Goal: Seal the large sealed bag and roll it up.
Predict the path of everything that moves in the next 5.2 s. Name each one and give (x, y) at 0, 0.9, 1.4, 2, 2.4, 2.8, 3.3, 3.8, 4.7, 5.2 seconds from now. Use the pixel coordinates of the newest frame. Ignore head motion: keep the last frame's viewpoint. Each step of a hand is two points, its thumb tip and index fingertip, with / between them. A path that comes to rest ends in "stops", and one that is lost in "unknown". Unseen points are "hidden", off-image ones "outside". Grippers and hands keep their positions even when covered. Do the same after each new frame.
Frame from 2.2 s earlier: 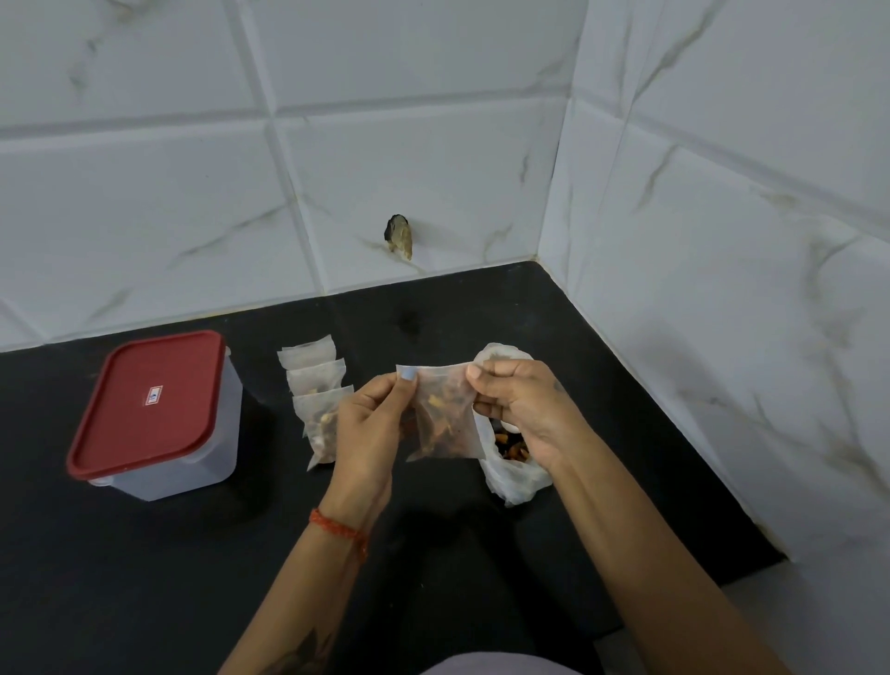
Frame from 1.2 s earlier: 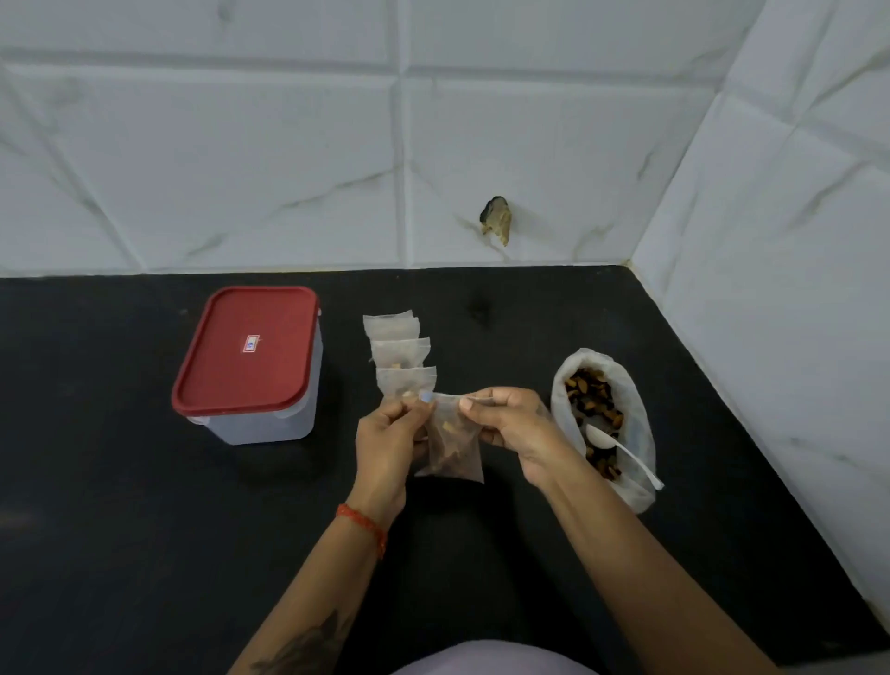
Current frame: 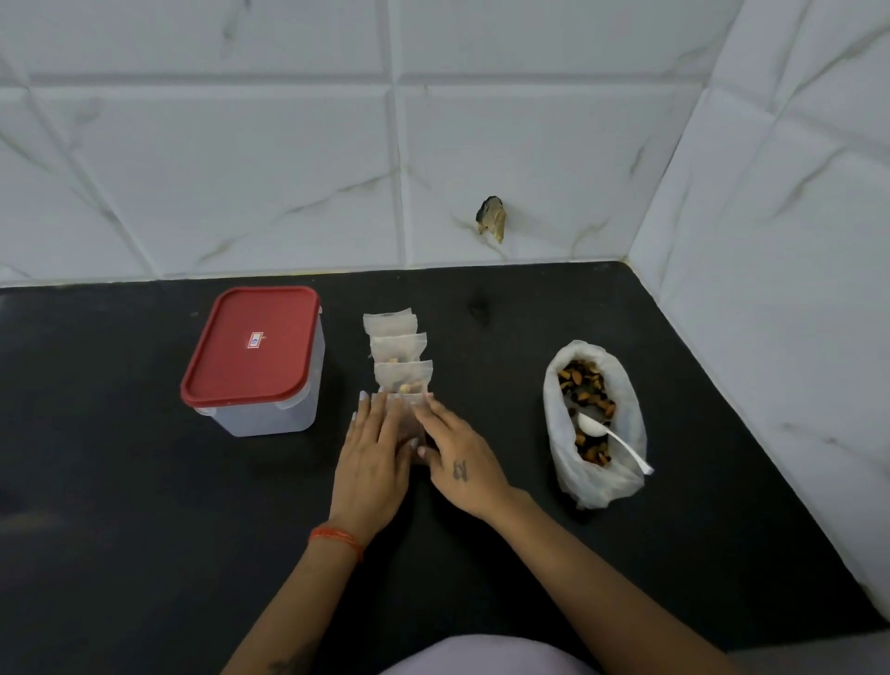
large zip bag of nuts with blue seal: (594, 423) (599, 425) (610, 434) (610, 434) (610, 434) (610, 434) (610, 434) (607, 431) (590, 431) (594, 430)
white plastic measuring spoon: (612, 437) (622, 434) (650, 419) (664, 419) (672, 414) (733, 442) (733, 464) hidden hidden hidden
left hand: (414, 437)/(400, 392) (588, 449)/(558, 409) (611, 402)/(608, 396) (605, 398)/(622, 399) (607, 394)/(623, 387) (606, 406)/(618, 406) (613, 407)/(628, 401) (599, 393)/(609, 359) (569, 356)/(572, 356) (588, 344)/(585, 338)
right hand: (419, 442)/(413, 397) (632, 454)/(630, 441) (663, 442)/(668, 421) (670, 437)/(674, 422) (677, 440)/(683, 421) (724, 463)/(733, 453) (715, 493)/(729, 479) (657, 381)/(676, 356) (609, 361)/(604, 353) (604, 348)/(598, 335)

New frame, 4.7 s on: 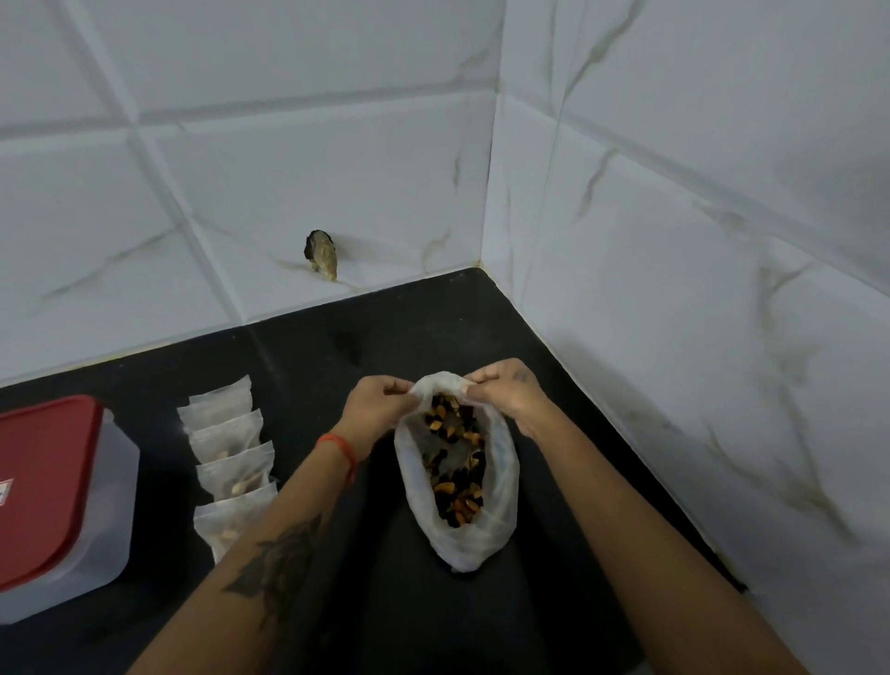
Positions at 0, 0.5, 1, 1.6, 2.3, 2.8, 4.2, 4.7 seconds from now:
large zip bag of nuts with blue seal: (458, 470) (459, 471) (456, 471) (456, 471) (459, 474) (458, 481) (471, 485) (468, 477)
left hand: (420, 396)/(425, 395) (433, 382)/(430, 376) (414, 419)/(415, 423) (424, 472)/(423, 465) (426, 483)/(410, 462) (442, 506)/(416, 467) (453, 434)/(424, 444) (416, 413)/(409, 413)
right hand: (462, 391)/(459, 381) (452, 380)/(446, 366) (484, 406)/(476, 402) (495, 459)/(494, 449) (491, 472)/(510, 479) (482, 504)/(499, 488) (493, 435)/(511, 428) (507, 413)/(505, 391)

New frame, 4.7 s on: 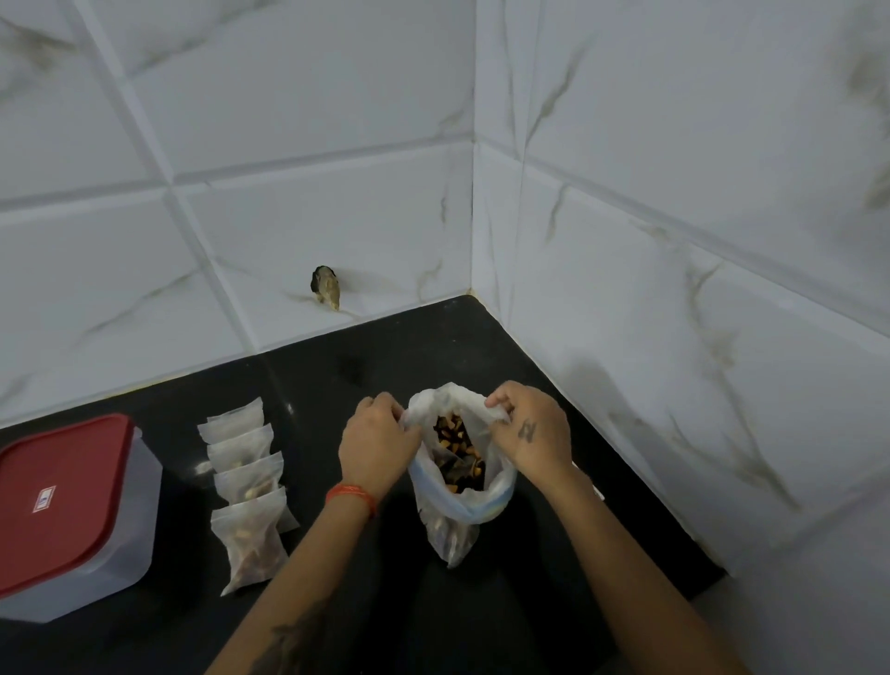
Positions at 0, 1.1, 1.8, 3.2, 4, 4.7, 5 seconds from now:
large zip bag of nuts with blue seal: (458, 473) (456, 459) (460, 458) (460, 452) (455, 457) (452, 460) (448, 461)
left hand: (410, 417)/(403, 417) (412, 383)/(419, 366) (412, 379)/(419, 367) (401, 379)/(393, 372) (440, 453)/(441, 446) (442, 483)/(430, 463) (426, 465)/(416, 454)
right hand: (491, 414)/(489, 395) (473, 379)/(466, 359) (459, 374)/(455, 364) (495, 369)/(498, 356) (497, 431)/(486, 422) (483, 464)/(487, 456) (475, 456)/(474, 456)

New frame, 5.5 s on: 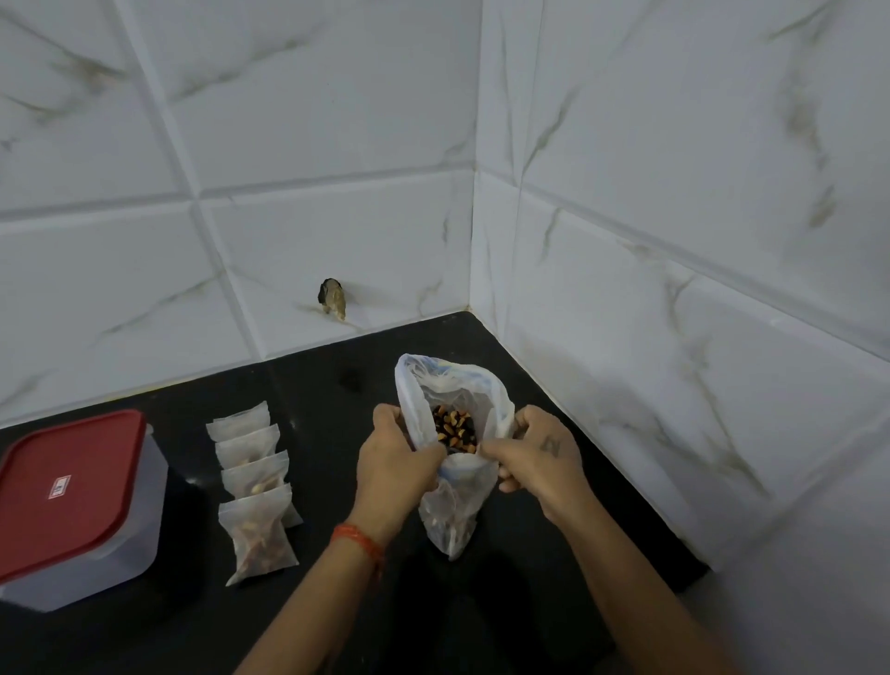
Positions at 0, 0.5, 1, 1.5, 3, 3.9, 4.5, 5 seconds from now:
large zip bag of nuts with blue seal: (455, 454) (454, 450) (456, 451) (455, 451) (444, 399) (431, 404) (406, 392) (405, 445)
left hand: (439, 444)/(418, 419) (425, 413)/(415, 399) (421, 387)/(418, 384) (425, 363)/(428, 364) (416, 329)/(412, 332) (409, 373)/(413, 359) (374, 390)/(374, 368) (440, 511)/(438, 487)
right hand: (476, 446)/(495, 440) (483, 421)/(503, 419) (492, 391)/(488, 383) (466, 368)/(464, 367) (452, 327)/(455, 325) (465, 443)/(479, 395) (472, 453)/(480, 434) (464, 410)/(459, 401)

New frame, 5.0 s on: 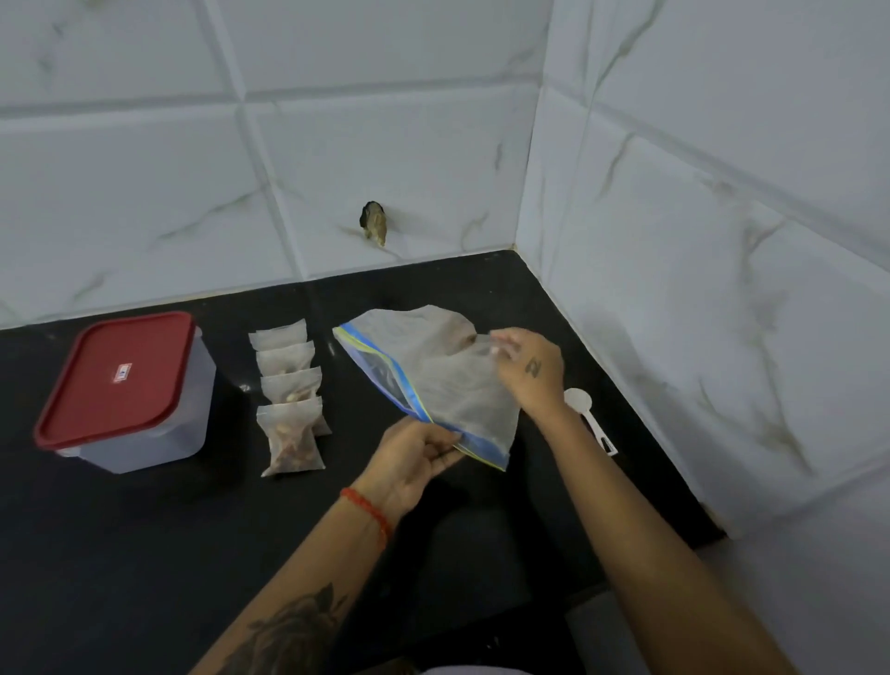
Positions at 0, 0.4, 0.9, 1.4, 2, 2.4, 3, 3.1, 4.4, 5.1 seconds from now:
large zip bag of nuts with blue seal: (431, 376) (445, 392) (466, 406) (465, 422) (464, 443) (459, 416) (460, 395) (461, 395) (461, 386) (462, 378)
left hand: (458, 441)/(459, 420) (471, 497)/(477, 482) (413, 460)/(431, 434) (430, 479)/(431, 467) (400, 356)/(411, 349) (392, 338)/(395, 333) (459, 460)/(467, 447) (456, 485)/(461, 448) (453, 437)/(449, 423) (436, 411)/(441, 413)
right hand: (494, 350)/(490, 340) (424, 448)/(419, 423) (453, 486)/(448, 453) (478, 489)/(515, 490) (518, 373)/(510, 348) (519, 355)/(513, 329) (472, 466)/(476, 468) (470, 454)/(467, 453) (471, 431)/(471, 433) (472, 407)/(475, 400)

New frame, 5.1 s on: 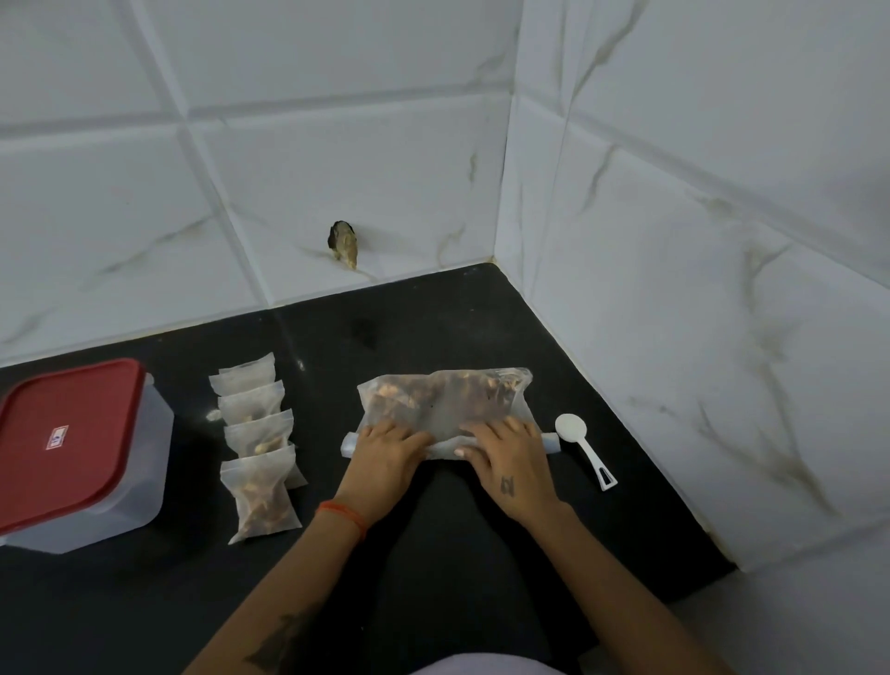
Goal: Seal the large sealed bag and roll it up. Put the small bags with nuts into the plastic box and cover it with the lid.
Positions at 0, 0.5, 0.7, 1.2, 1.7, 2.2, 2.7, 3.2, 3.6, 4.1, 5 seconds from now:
large zip bag of nuts with blue seal: (448, 412) (444, 409) (444, 408) (442, 396) (440, 376) (440, 380) (516, 445) (529, 478) (521, 482) (562, 481) (562, 481)
left hand: (422, 451)/(427, 451) (420, 436)/(422, 436) (418, 413)/(426, 416) (413, 396)/(420, 396) (407, 362)/(409, 368) (400, 400)/(412, 369) (485, 379)/(466, 377) (527, 400)/(496, 370) (542, 431)/(513, 390) (407, 394)/(388, 354) (73, 530)/outside
right hand: (460, 445)/(464, 434) (456, 431)/(462, 420) (461, 421)/(458, 419) (468, 401)/(465, 395) (467, 347)/(465, 353) (468, 383)/(463, 353) (559, 448)/(547, 474) (562, 479)/(558, 455) (540, 496)/(535, 461) (430, 406)/(432, 380) (90, 519)/(77, 454)

